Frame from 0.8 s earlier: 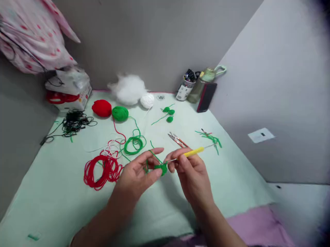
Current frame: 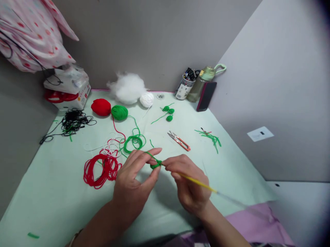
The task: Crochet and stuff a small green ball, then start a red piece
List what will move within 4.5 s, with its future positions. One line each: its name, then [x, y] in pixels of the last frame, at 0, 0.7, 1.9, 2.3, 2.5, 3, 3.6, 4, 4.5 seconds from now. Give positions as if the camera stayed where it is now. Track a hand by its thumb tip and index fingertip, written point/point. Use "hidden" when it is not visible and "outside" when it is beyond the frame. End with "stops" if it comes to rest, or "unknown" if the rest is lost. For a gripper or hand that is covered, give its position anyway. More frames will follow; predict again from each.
yellow-handled crochet hook: [199, 183] [192, 165] [190, 160] [195, 155] [195, 154] [187, 153] [184, 150] [179, 158] [188, 156]
left hand: [158, 165]/[162, 157] [165, 166]/[163, 148] [161, 164]/[160, 149] [160, 161]/[160, 157] [158, 160]/[158, 159] [155, 159]/[155, 159] [155, 162]/[157, 163] [161, 165]/[151, 140] [157, 164]/[153, 145]
right hand: [173, 171]/[162, 172] [171, 163]/[163, 164] [172, 158]/[166, 157] [177, 154]/[171, 154] [180, 153]/[173, 153] [174, 153]/[168, 155] [172, 153]/[167, 157] [165, 160]/[159, 161] [173, 157]/[166, 160]

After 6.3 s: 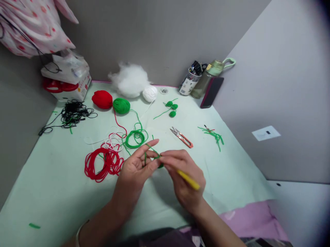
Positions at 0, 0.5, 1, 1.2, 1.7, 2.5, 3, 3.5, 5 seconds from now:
yellow-handled crochet hook: [186, 178] [187, 182] [188, 159] [192, 152] [197, 151] [191, 189] [179, 188] [196, 154] [202, 158]
small green crochet piece in progress: [160, 163] [161, 168] [162, 166] [163, 164] [157, 164] [161, 170] [156, 162] [162, 164] [154, 164]
left hand: [164, 157]/[159, 141] [163, 156]/[163, 142] [165, 160]/[156, 138] [164, 162]/[160, 140] [160, 163]/[158, 141] [164, 162]/[162, 144] [165, 158]/[160, 141] [162, 160]/[163, 146] [157, 158]/[158, 142]
right hand: [164, 165]/[158, 160] [169, 163]/[163, 157] [170, 157]/[164, 157] [177, 153]/[171, 153] [181, 153]/[173, 158] [170, 171]/[160, 168] [165, 168]/[156, 162] [177, 153]/[170, 153] [183, 156]/[175, 158]

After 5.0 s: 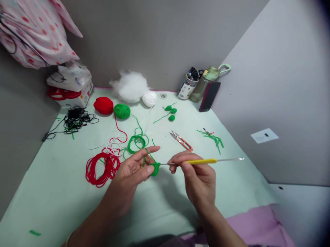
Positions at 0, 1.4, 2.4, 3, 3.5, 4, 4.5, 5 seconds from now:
yellow-handled crochet hook: [201, 162] [195, 159] [202, 168] [185, 180] [253, 109] [198, 107] [205, 105] [167, 158]
small green crochet piece in progress: [155, 169] [161, 167] [157, 167] [163, 139] [161, 132] [153, 126] stops
left hand: [157, 163]/[158, 147] [164, 166]/[154, 139] [161, 166]/[154, 141] [172, 137]/[158, 105] [167, 122]/[156, 96] [154, 116]/[154, 102] [153, 122]/[152, 104] [156, 127]/[145, 105]
right hand: [182, 160]/[174, 162] [180, 158]/[173, 161] [181, 167]/[171, 170] [166, 152]/[148, 154] [209, 113]/[193, 115] [174, 110]/[162, 112] [180, 111]/[169, 116] [159, 136]/[144, 133]

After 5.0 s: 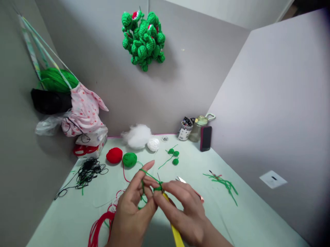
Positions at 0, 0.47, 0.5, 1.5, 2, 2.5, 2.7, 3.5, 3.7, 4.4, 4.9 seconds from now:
yellow-handled crochet hook: [174, 226] [192, 184] [189, 186] [195, 176] [195, 178] [195, 179] [195, 179] [185, 175] [185, 176] [183, 181] [180, 175]
small green crochet piece in progress: [159, 188] [159, 194] [158, 193] [158, 195] [157, 195] [158, 196] [158, 196] [158, 196] [159, 195] stops
left hand: [162, 189]/[152, 164] [159, 186]/[159, 168] [159, 186]/[159, 169] [158, 187]/[156, 174] [155, 185]/[157, 179] [155, 186]/[156, 180] [155, 186]/[157, 181] [160, 190]/[157, 182] [160, 189]/[156, 175] [161, 189]/[155, 168] [163, 190]/[148, 159]
right hand: [165, 200]/[153, 198] [173, 185]/[164, 188] [170, 186]/[162, 188] [179, 180]/[171, 183] [177, 180]/[170, 182] [176, 182]/[169, 184] [176, 183]/[169, 185] [173, 179]/[166, 185] [172, 179]/[165, 185] [167, 183]/[160, 185] [166, 176]/[160, 180]

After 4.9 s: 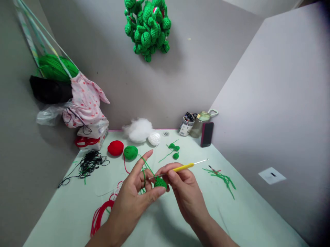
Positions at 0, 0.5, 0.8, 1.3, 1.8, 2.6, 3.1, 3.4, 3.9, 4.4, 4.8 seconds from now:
yellow-handled crochet hook: [182, 167] [189, 164] [196, 178] [174, 223] [190, 181] [190, 164] [194, 170] [192, 165] [173, 219] [193, 181] [202, 176]
small green crochet piece in progress: [161, 184] [158, 182] [157, 181] [161, 187] [158, 183] [159, 194] [164, 185] [161, 186] [160, 185] [162, 187] [159, 187]
left hand: [166, 182]/[150, 152] [158, 176]/[153, 155] [157, 177]/[152, 157] [162, 181]/[156, 156] [161, 178]/[159, 158] [164, 189]/[165, 160] [162, 180]/[162, 159] [163, 184]/[159, 159] [166, 186]/[155, 157] [164, 182]/[164, 164] [160, 179]/[164, 163]
right hand: [168, 168]/[162, 172] [177, 165]/[171, 171] [175, 176]/[166, 181] [158, 199]/[151, 196] [169, 178]/[161, 179] [180, 166]/[176, 174] [177, 171]/[172, 173] [181, 167]/[173, 173] [161, 193]/[148, 194] [171, 179]/[164, 180] [180, 176]/[173, 176]

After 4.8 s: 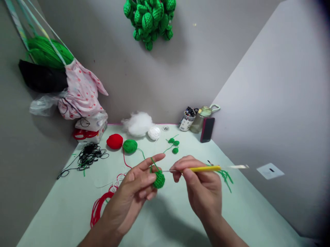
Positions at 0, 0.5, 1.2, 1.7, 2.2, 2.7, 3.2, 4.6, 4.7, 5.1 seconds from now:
yellow-handled crochet hook: [204, 169] [193, 170] [189, 158] [192, 155] [194, 164] [197, 175] [193, 164] [203, 203] [207, 182] [202, 163]
small green crochet piece in progress: [159, 179] [163, 181] [167, 181] [161, 180] [163, 176] [160, 177] [163, 181] [157, 175] [158, 176] [160, 178]
left hand: [160, 172]/[164, 156] [164, 173]/[162, 152] [168, 181]/[166, 158] [166, 182]/[163, 157] [162, 172]/[162, 153] [163, 172]/[162, 156] [162, 172]/[165, 157] [159, 176]/[163, 160] [160, 177]/[164, 160] [160, 179]/[161, 158]
right hand: [180, 169]/[174, 169] [174, 170]/[166, 170] [180, 160]/[174, 167] [182, 158]/[177, 168] unknown

